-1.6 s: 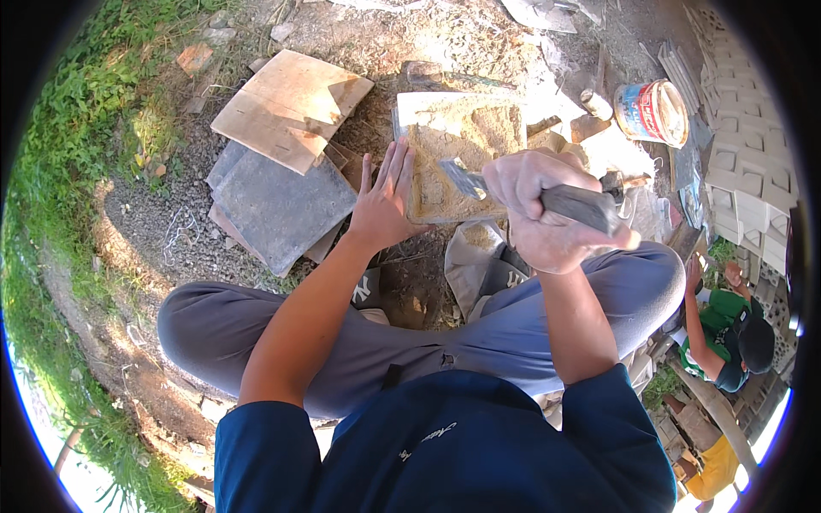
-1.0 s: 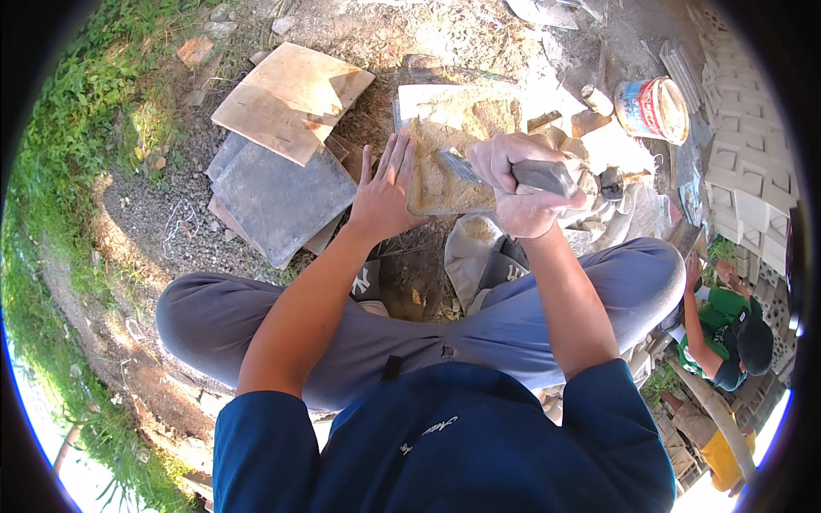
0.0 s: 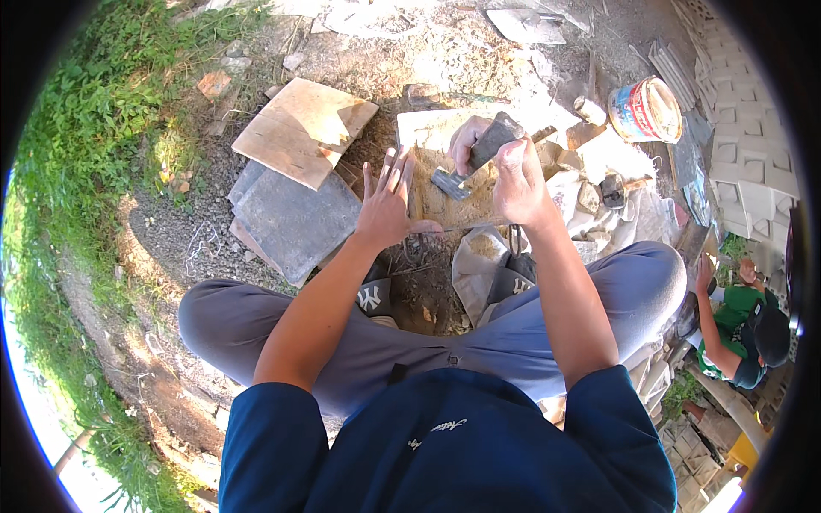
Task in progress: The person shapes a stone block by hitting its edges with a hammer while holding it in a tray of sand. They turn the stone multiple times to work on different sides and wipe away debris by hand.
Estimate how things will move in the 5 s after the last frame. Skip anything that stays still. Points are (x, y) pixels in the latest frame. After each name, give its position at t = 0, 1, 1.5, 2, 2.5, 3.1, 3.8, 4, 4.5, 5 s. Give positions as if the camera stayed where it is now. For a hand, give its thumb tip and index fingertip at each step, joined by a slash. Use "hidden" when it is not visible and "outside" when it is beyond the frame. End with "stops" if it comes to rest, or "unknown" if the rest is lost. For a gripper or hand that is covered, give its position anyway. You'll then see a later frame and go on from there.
metal hammer-like tamping tool with a flat blade: (477, 154) (408, 191) (423, 199) (446, 209) (438, 213) (433, 213) (434, 217) (443, 233) (440, 219) (429, 216)
left hand: (440, 226)/(409, 157) (434, 156)/(441, 179) (457, 156)/(450, 194) (480, 165)/(468, 202) (478, 176)/(465, 209) (474, 180)/(458, 212) (472, 183)/(456, 217) (483, 195)/(463, 223) (482, 186)/(466, 203) (461, 189)/(447, 218)
right hand: (514, 145)/(476, 164) (505, 174)/(511, 177) (511, 174)/(513, 178) stops

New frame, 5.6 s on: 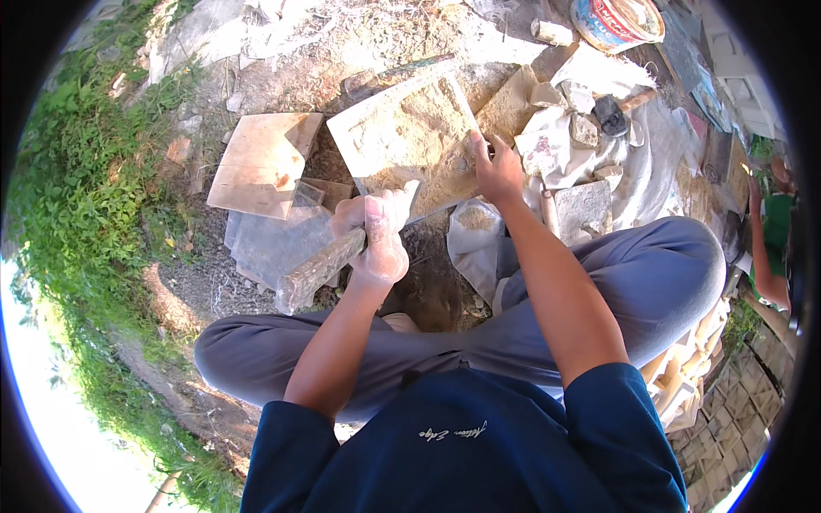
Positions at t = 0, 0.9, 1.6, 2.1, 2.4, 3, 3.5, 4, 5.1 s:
metal hammer-like tamping tool with a flat blade: (350, 244) (357, 224) (343, 207) (327, 292) (344, 267) (342, 260) (289, 235) (304, 196) (322, 170)
left hand: (364, 200)/(384, 231) (382, 185)/(400, 213) (377, 183)/(378, 220) (363, 261)/(356, 282) (382, 231)/(366, 258) (371, 224)/(378, 250) (275, 199)/(296, 239) (316, 158)/(323, 202) (353, 142)/(365, 163)

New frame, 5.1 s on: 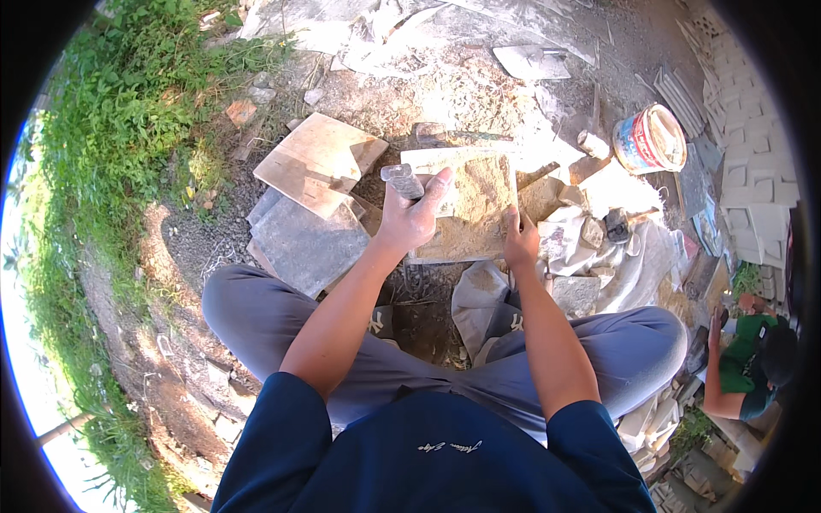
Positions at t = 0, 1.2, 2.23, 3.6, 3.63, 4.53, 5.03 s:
metal hammer-like tamping tool with a flat blade: (410, 189) (429, 185) (444, 177) (417, 181) (426, 180) (378, 219) (383, 235)
left hand: (446, 178)/(444, 198) (460, 177)/(446, 208) (472, 169)/(459, 197) (450, 173)/(444, 198) (450, 175)/(444, 199) (340, 240)/(384, 230) (357, 260)/(393, 240)

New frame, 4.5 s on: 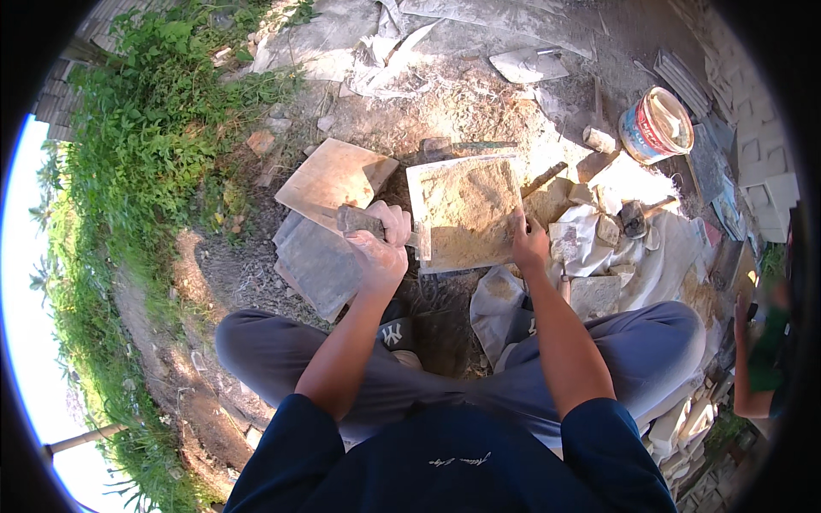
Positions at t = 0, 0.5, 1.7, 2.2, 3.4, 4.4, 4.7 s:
metal hammer-like tamping tool with a flat blade: (377, 227) (382, 241) (460, 246) (471, 242) (460, 248) (437, 261) (438, 258)
left hand: (341, 247)/(387, 238) (355, 263)/(396, 246) (411, 176)/(405, 170) (384, 148)/(411, 162) (374, 155)/(403, 159) stops
right hand: (517, 211)/(524, 219) (519, 211)/(525, 220) (445, 223)/(459, 255) (464, 219)/(469, 253) (452, 214)/(454, 250) (419, 237)/(438, 266) (426, 234)/(441, 265)

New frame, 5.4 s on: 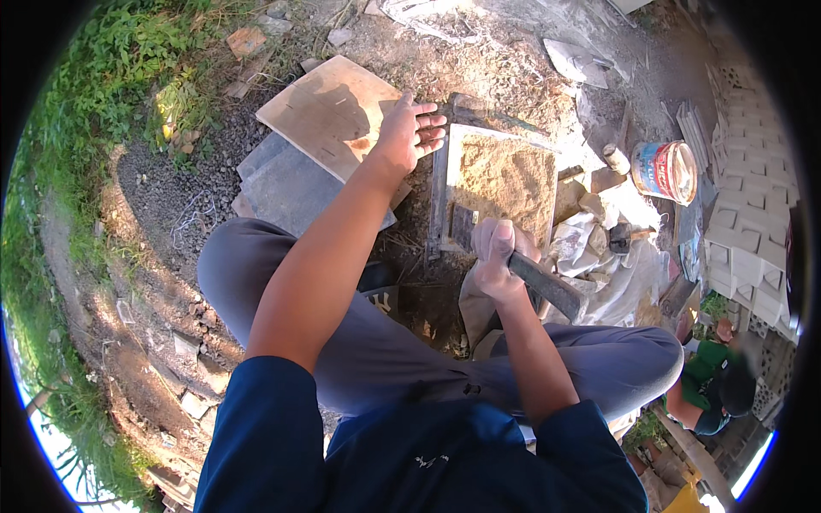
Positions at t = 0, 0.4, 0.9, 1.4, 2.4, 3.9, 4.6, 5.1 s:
metal hammer-like tamping tool with a flat blade: (516, 263) (532, 235) (531, 132) (531, 129) (537, 129) (538, 153) (552, 121) (533, 120)
left hand: (408, 92)/(436, 110) (414, 101)/(436, 124) (410, 105)/(451, 123) (402, 109)/(445, 126) (405, 110)/(443, 130) (409, 110)/(447, 130) (405, 110)/(447, 128) (401, 115)/(452, 133)
right hand: (502, 220)/(494, 252) (532, 201)/(514, 238) (520, 97)/(509, 133) (516, 91)/(501, 129) (516, 92)/(502, 128) (513, 115)/(511, 157) (546, 79)/(529, 118) (528, 84)/(508, 128)

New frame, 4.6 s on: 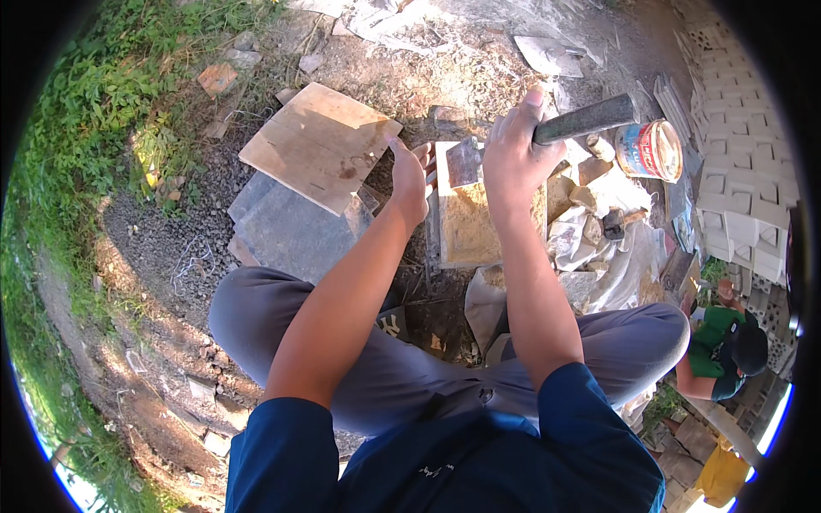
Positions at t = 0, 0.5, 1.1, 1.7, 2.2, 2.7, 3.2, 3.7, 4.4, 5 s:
metal hammer-like tamping tool with a flat blade: (539, 136) (519, 137) (503, 157) (490, 151) (411, 126) (431, 141) (422, 139) (424, 138) (492, 94) (515, 107)
left hand: (389, 135)/(433, 146) (386, 140)/(437, 150) (390, 133)/(446, 145) (450, 161)/(464, 130) (427, 112)/(447, 115) (422, 126)/(455, 117) (434, 119)/(427, 111) (441, 119)/(435, 109) (470, 52)/(471, 69) (518, 78)/(506, 113)
right hand: (529, 94)/(516, 135) (510, 100)/(496, 147) (634, 145)/(556, 151) (580, 81)/(536, 136) (528, 194)/(544, 190) (522, 187)/(536, 191) stops

